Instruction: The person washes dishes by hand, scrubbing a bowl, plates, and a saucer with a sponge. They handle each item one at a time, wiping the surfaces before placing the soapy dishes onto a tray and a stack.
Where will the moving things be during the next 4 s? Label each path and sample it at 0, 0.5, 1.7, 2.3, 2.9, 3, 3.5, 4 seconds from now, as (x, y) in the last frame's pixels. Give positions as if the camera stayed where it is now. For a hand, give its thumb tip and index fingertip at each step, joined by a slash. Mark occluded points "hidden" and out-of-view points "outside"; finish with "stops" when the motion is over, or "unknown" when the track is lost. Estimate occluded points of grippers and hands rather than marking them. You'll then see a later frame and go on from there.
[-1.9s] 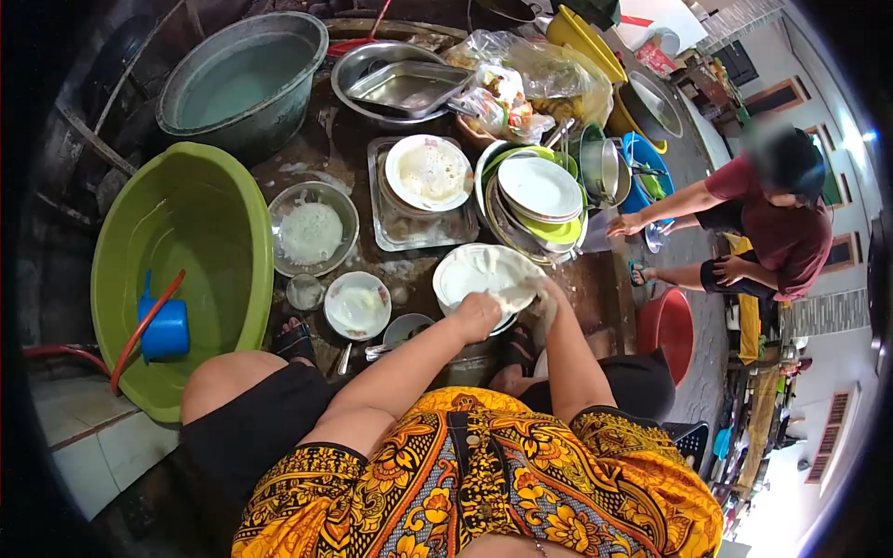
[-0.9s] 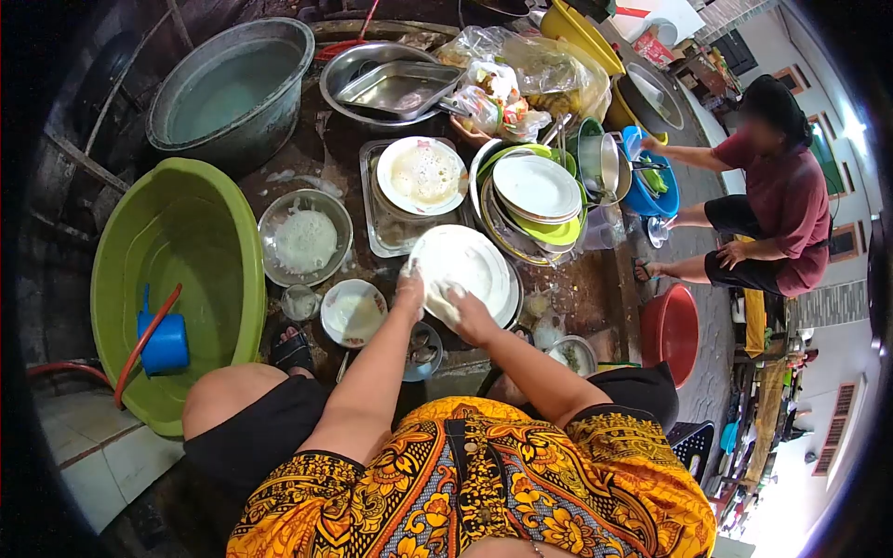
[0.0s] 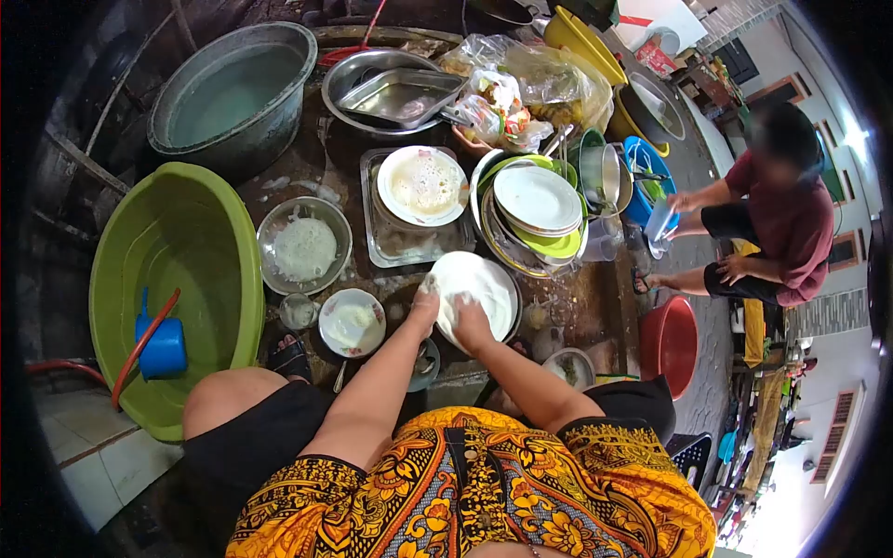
soapy yellow sponge: (459, 300) (449, 225) (388, 248) (376, 237) (391, 262) (435, 230) (420, 236) (398, 263)
white plate with pink flower print: (423, 184) (423, 184) (395, 222) (389, 214) (401, 232) (400, 233) (406, 227) (411, 230)
left hand: (438, 283)/(440, 280) (436, 308)/(431, 301) (368, 229)/(369, 229) (351, 215)/(346, 210) (347, 228)/(354, 234) (348, 225)/(354, 229) (362, 226)/(376, 228) (366, 235)/(381, 237)
right hand: (460, 321)/(459, 295) (436, 231)/(455, 212) (388, 260)/(387, 237) (376, 250)/(376, 229) (403, 272)/(396, 250) (434, 251)/(433, 240) (438, 253)/(424, 234) (413, 281)/(399, 257)

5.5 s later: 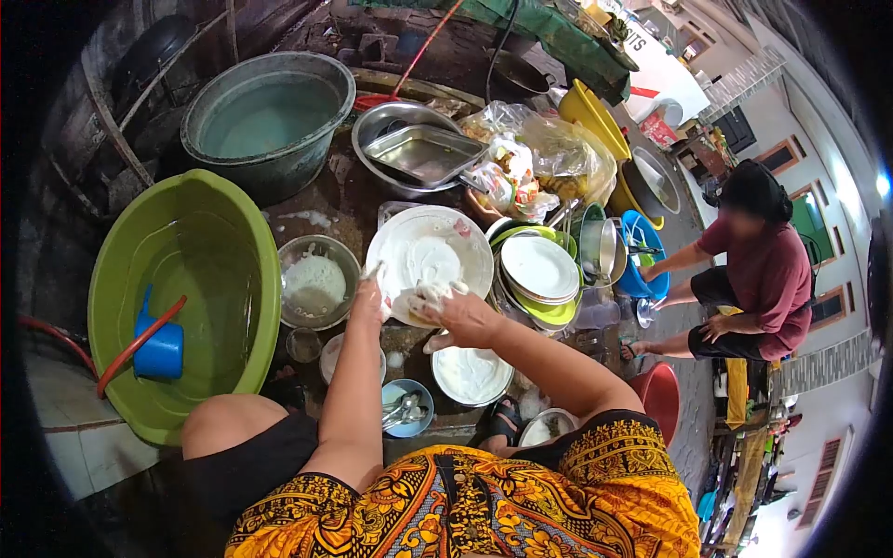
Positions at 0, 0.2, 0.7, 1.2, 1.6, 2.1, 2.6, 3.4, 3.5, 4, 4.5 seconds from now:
soapy yellow sponge: (428, 300) (481, 249) (470, 291) (456, 299) (452, 312) (490, 255) (462, 248) (446, 300) (465, 294) (467, 320) (498, 313)
white plate with pink flower print: (430, 264) (428, 271) (431, 252) (439, 248) (430, 264) (427, 271) (424, 266) (436, 242) (434, 239) (450, 263) (430, 287)
left hand: (382, 262)/(389, 266) (389, 263)/(392, 261) (394, 263)/(390, 257) (403, 269)/(393, 257) (390, 267)/(387, 255) (388, 276)/(392, 269) (408, 283)/(411, 282) (396, 271)/(397, 268) (394, 273)/(390, 263) (414, 279)/(409, 265) (398, 294)/(392, 287)
right hand: (431, 339)/(419, 305) (482, 277)/(469, 262) (473, 278)/(463, 276) (457, 293)/(450, 289) (452, 304)/(461, 295) (505, 252)/(476, 243) (471, 248)/(458, 232) (447, 290)/(449, 281) (465, 286)/(468, 272) (474, 307)/(470, 301) (476, 317)/(485, 310)

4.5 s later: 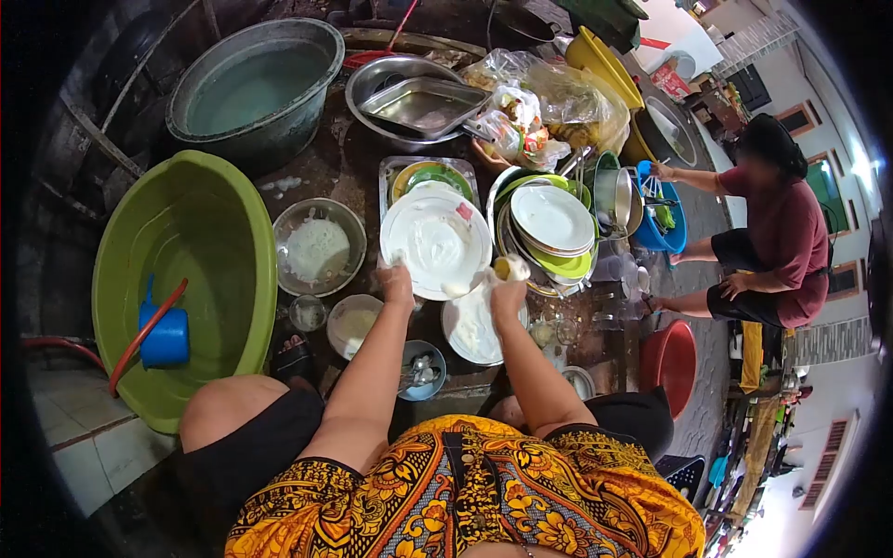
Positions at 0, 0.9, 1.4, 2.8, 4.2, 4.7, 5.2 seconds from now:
soapy yellow sponge: (509, 268) (458, 239) (428, 216) (433, 227) (450, 265) (441, 266) (418, 320)
white plate with pink flower print: (435, 243) (481, 316) stops
small white bowl: hidden (433, 205) (432, 198) (423, 256) (428, 238) (417, 240) (386, 320)
left hand: (402, 253)/(396, 245) (443, 310)/(439, 299) (418, 283)/(422, 290) (393, 240)/(404, 248) (402, 228)/(400, 216) (404, 228)/(397, 214) (357, 254)/(359, 255)
right hand: (485, 272)/(495, 265) (452, 250)/(457, 229) (436, 224)/(426, 212) (432, 262)/(433, 245) (443, 255)/(441, 242) (445, 255)/(438, 248) (407, 320)/(410, 312)

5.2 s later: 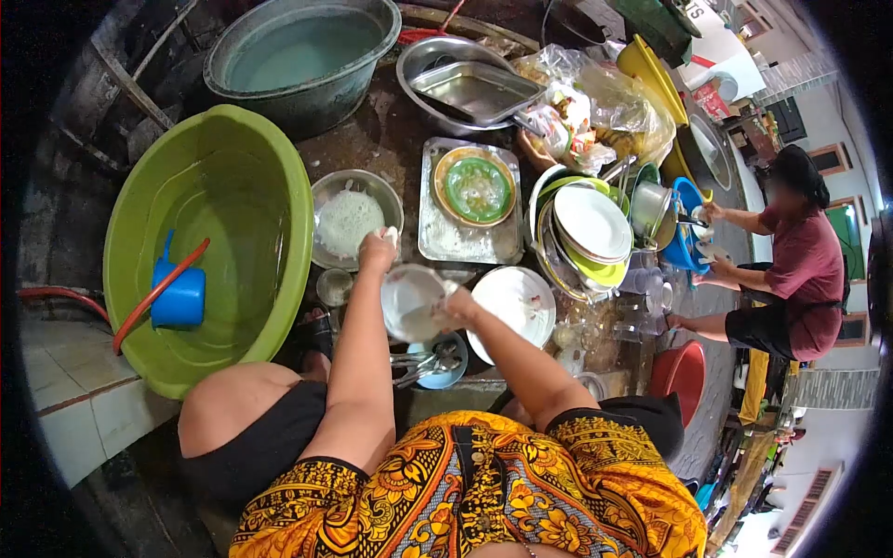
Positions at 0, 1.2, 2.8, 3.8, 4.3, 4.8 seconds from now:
soapy yellow sponge: (445, 307) (500, 200) (474, 245) (501, 234) (478, 252) (488, 255)
small white bowl: (414, 303) (386, 306) stops
green plastic dish: (477, 188) (477, 186) (445, 233) (469, 254) (450, 244) (463, 246)
left hand: (395, 232)/(395, 233) (422, 259)/(414, 254) (410, 210)/(417, 210) (448, 226)/(447, 236) (432, 221)/(447, 230) (428, 214)/(444, 216)
right hand: (434, 305)/(437, 297) (494, 190)/(493, 189) (470, 262)/(471, 239) (485, 258)/(491, 253) (459, 271)/(469, 249) (470, 267)/(482, 245)

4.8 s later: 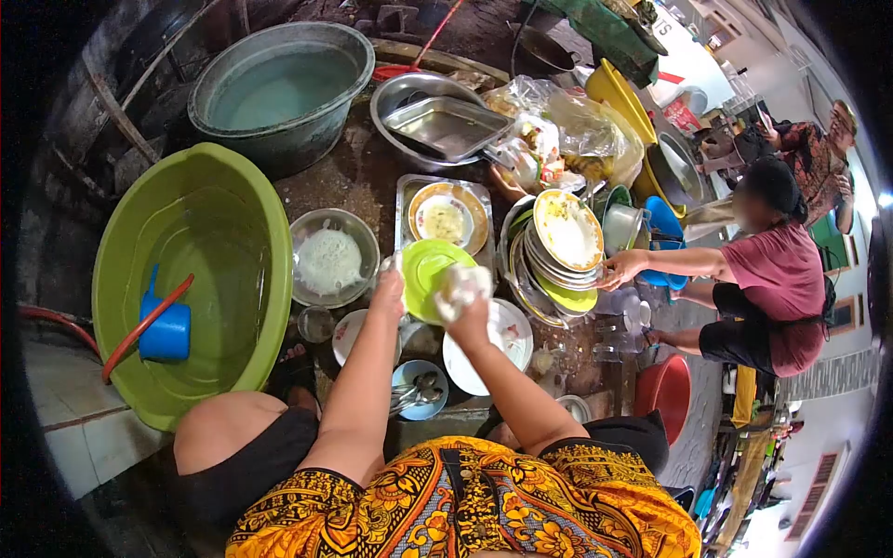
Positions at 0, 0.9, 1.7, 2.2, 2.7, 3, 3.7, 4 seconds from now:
soapy yellow sponge: (460, 289) (504, 248) (584, 426) hidden hidden hidden hidden hidden
green plastic dish: (437, 280) (462, 297) (383, 348) (369, 346) stops
small white saucer: (444, 220) (444, 220) (444, 220) (444, 220) (444, 220) (449, 223) (443, 229) (452, 204)
left hand: (402, 251)/(417, 253) (449, 257)/(452, 250) (412, 382)/(404, 375) (418, 314)/(410, 308) (444, 249)/(431, 246) (463, 250)/(457, 240) (429, 222)/(420, 219) (446, 200)/(451, 185)
right hand: (443, 301)/(454, 279) (493, 259)/(495, 246) (581, 424)/(585, 423) unknown

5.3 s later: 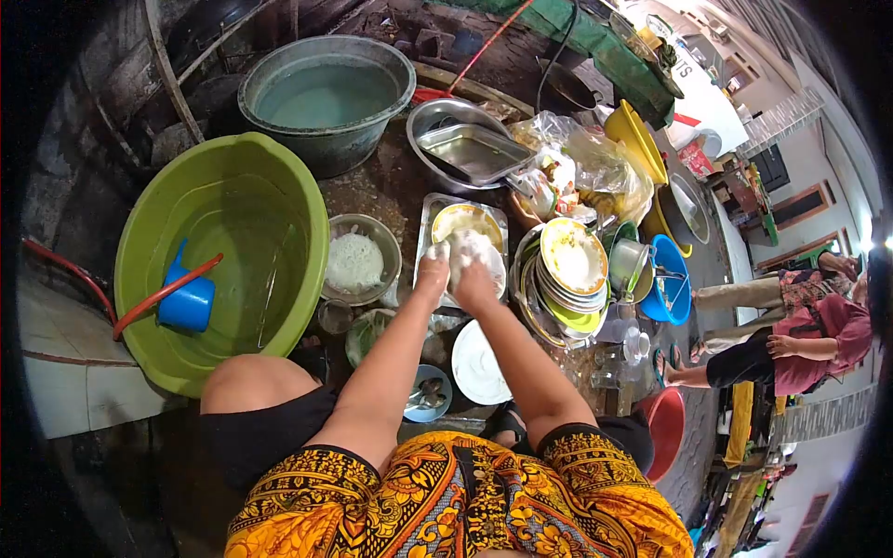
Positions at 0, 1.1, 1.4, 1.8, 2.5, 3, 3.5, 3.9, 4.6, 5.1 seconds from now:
soapy yellow sponge: (472, 252) (497, 270) (479, 298) (459, 305) (452, 294) (453, 291) (490, 267) (486, 261) (484, 263) (460, 271)
small white saucer: (472, 271) (468, 285) (457, 268) (445, 267) (437, 287) (393, 274) (360, 274) (360, 273) stops
left hand: (443, 245)/(444, 249) (455, 260)/(457, 256) (433, 261)/(427, 261) (427, 260)/(420, 251) (416, 259)/(420, 264) (371, 279)/(370, 276) (357, 285)/(353, 283) (363, 274)/(348, 282) (437, 257)/(433, 256) (444, 251)/(441, 245)
right hand: (465, 285)/(463, 274) (488, 270)/(498, 259) (480, 288)/(476, 284) (460, 288)/(458, 283) (462, 317)/(460, 306) (443, 303)/(451, 291) (488, 258)/(487, 258) (493, 250)/(487, 251) (498, 261)/(489, 257) (476, 263)/(464, 260)

